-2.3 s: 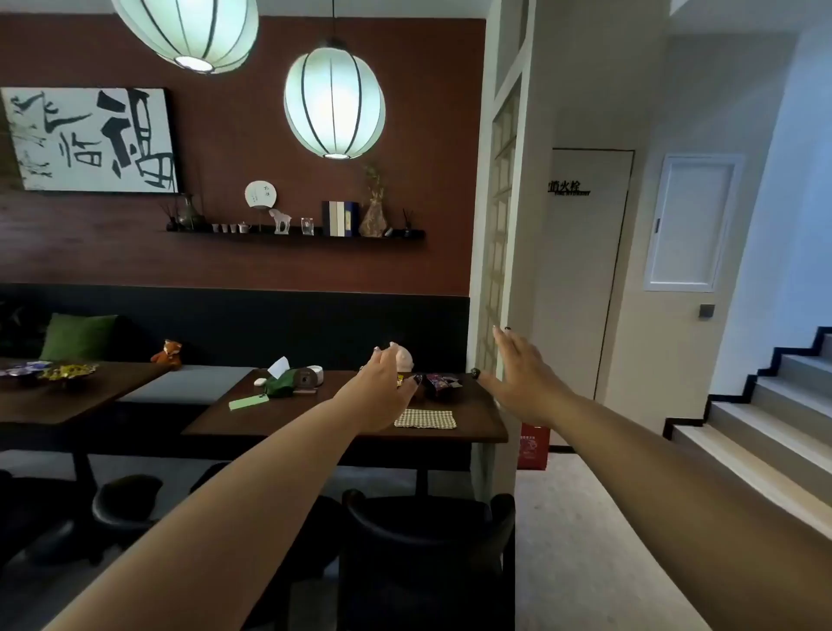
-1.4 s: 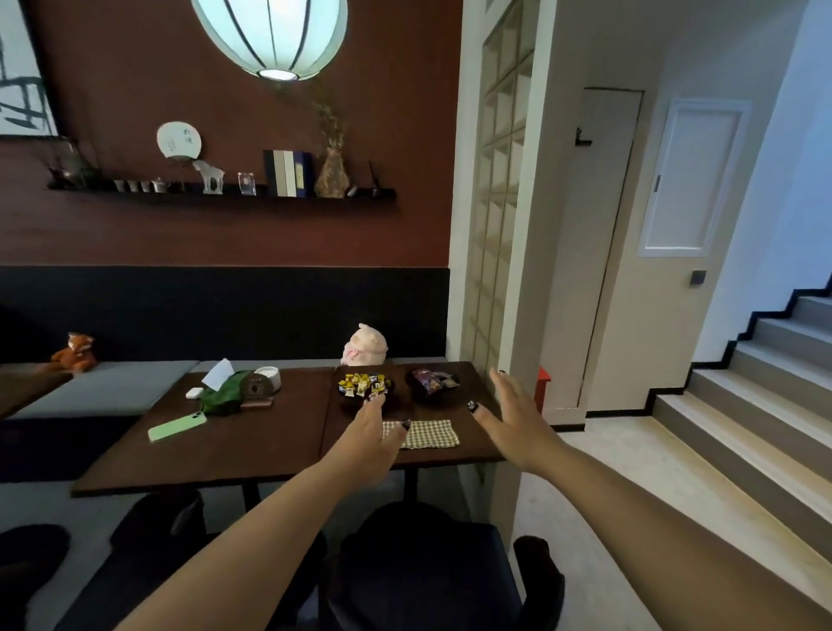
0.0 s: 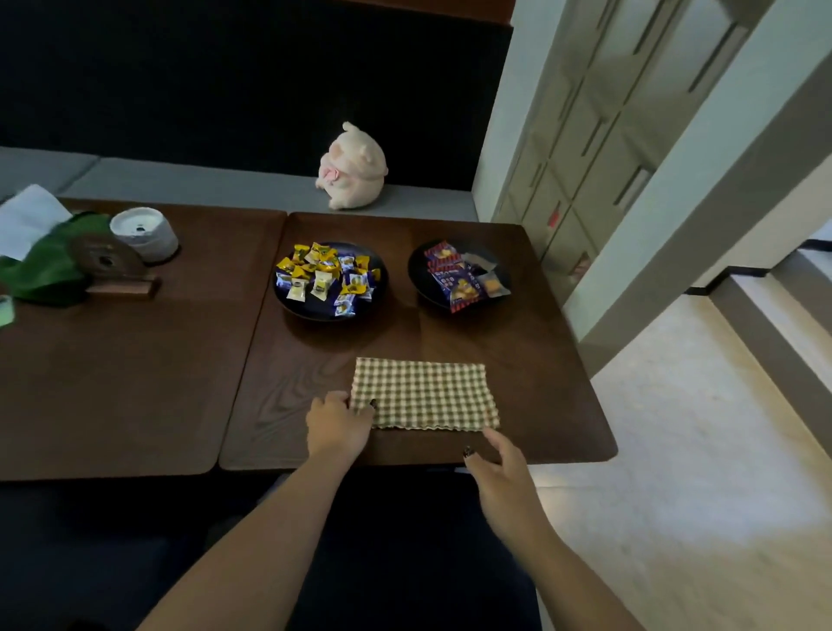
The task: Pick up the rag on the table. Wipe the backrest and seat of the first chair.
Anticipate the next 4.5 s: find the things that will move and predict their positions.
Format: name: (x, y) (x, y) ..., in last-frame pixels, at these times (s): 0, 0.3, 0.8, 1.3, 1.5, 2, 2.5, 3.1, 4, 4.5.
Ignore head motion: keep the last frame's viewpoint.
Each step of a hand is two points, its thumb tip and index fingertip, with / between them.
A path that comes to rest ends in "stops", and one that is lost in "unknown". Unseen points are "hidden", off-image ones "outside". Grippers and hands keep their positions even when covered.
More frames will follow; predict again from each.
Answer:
checkered beige rag: (424, 394) (428, 397) (404, 540) hidden hidden hidden hidden hidden outside outside
left hand: (365, 403)/(347, 397) (390, 403)/(383, 407) outside/(425, 546) unknown
right hand: (468, 448)/(478, 423) (469, 444)/(475, 414) (448, 614)/(447, 590) unknown

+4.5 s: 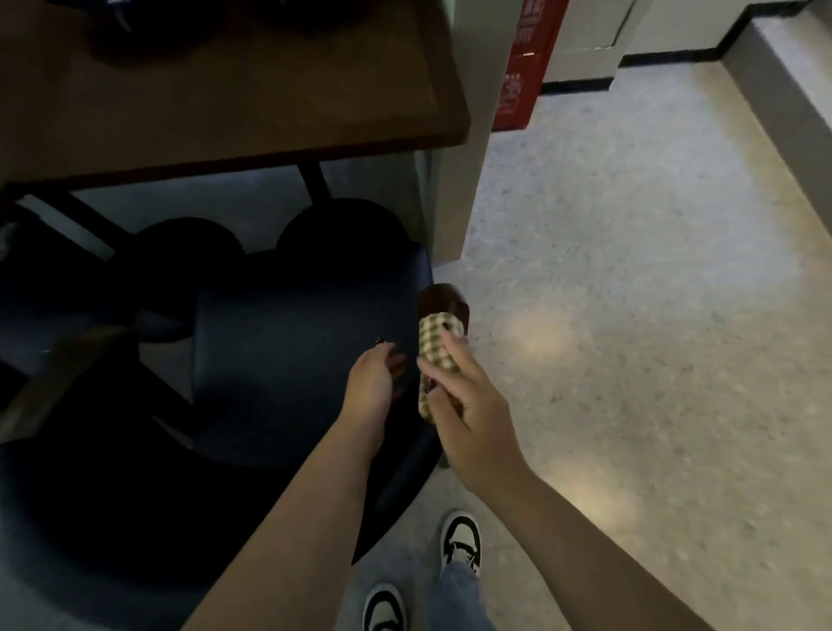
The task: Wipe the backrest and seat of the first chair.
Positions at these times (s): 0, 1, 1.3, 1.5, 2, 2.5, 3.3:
checkered beige rag: (438, 351) (450, 293) (431, 310) (462, 305) (451, 302) (464, 314) (448, 352)
left hand: (390, 344)/(403, 345) (416, 334)/(443, 340) (420, 324)/(441, 329) (433, 297)/(437, 313) (436, 289)/(428, 281) (511, 350)/(500, 320) (424, 358)/(449, 350)
right hand: (430, 381)/(419, 347) (421, 288)/(431, 286) (441, 298)/(441, 295) (452, 287)/(439, 289) (453, 283)/(439, 269) (455, 313)/(460, 315) (449, 324)/(431, 341)

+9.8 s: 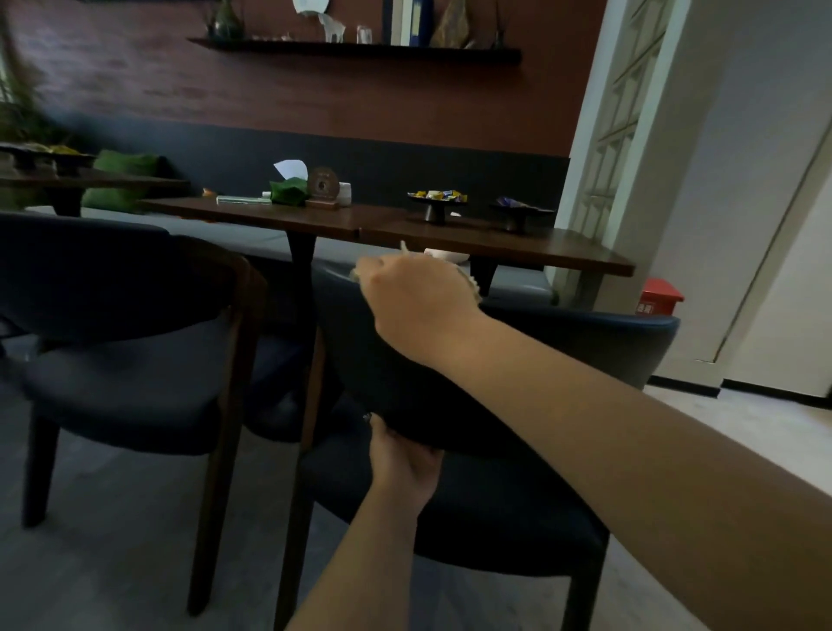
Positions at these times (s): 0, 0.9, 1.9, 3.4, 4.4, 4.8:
checkered beige rag: (449, 271) (619, 300) (675, 347) (643, 382) (663, 342) (647, 372)
left hand: (379, 407)/(409, 394) (376, 407)/(392, 403) (534, 464)/(537, 435) (547, 470)/(536, 428) (547, 458)/(546, 433) (550, 460)/(544, 432)
right hand: (374, 279)/(368, 278) (642, 313)/(631, 297) (669, 371)/(695, 337) (621, 409)/(654, 372) (645, 372)/(674, 340) (620, 400)/(652, 361)

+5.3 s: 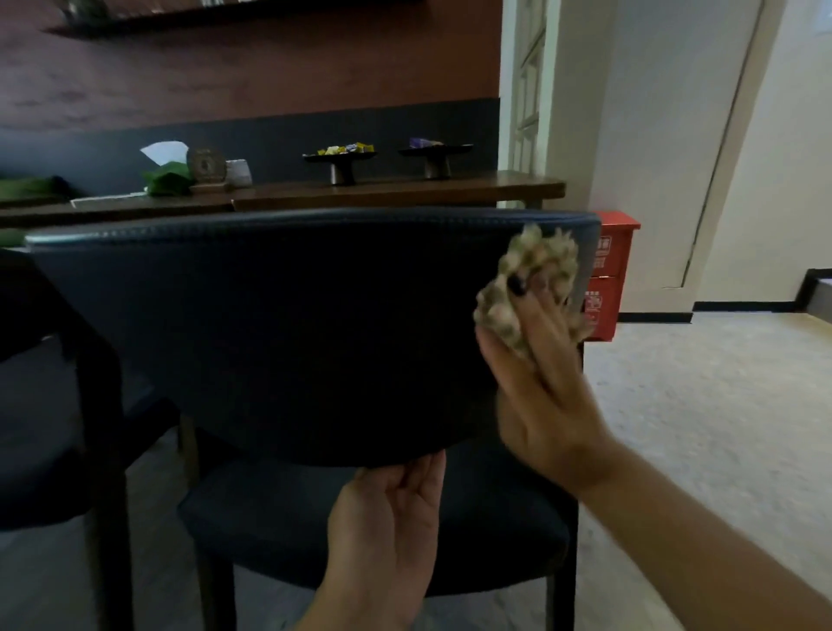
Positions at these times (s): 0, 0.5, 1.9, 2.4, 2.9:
checkered beige rag: (530, 289) (456, 429) hidden hidden (403, 459)
left hand: (416, 467)/(410, 421) (413, 460)/(421, 414) (402, 480)/(394, 410) unknown
right hand: (502, 346)/(491, 296) (486, 453)/(444, 449) unknown

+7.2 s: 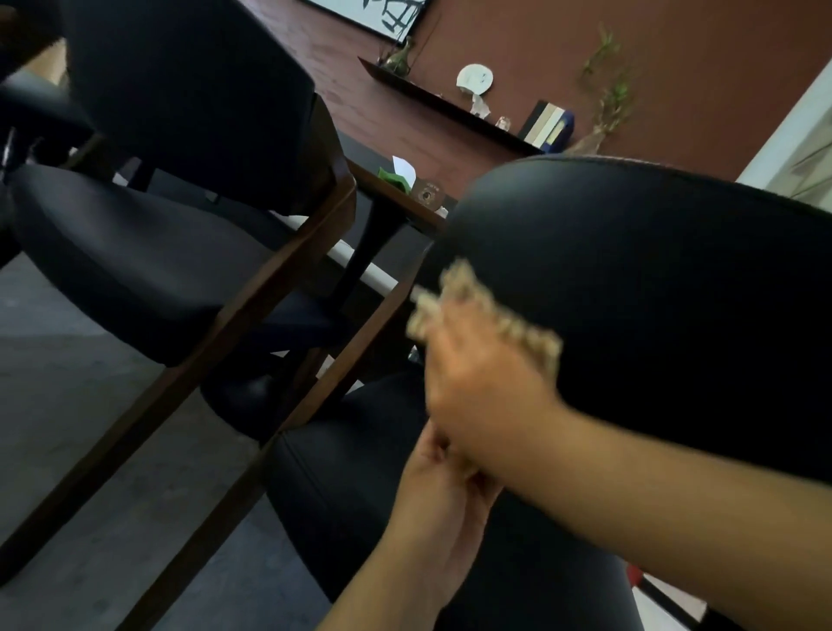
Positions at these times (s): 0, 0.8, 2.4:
checkered beige rag: hidden (456, 246) (439, 241)

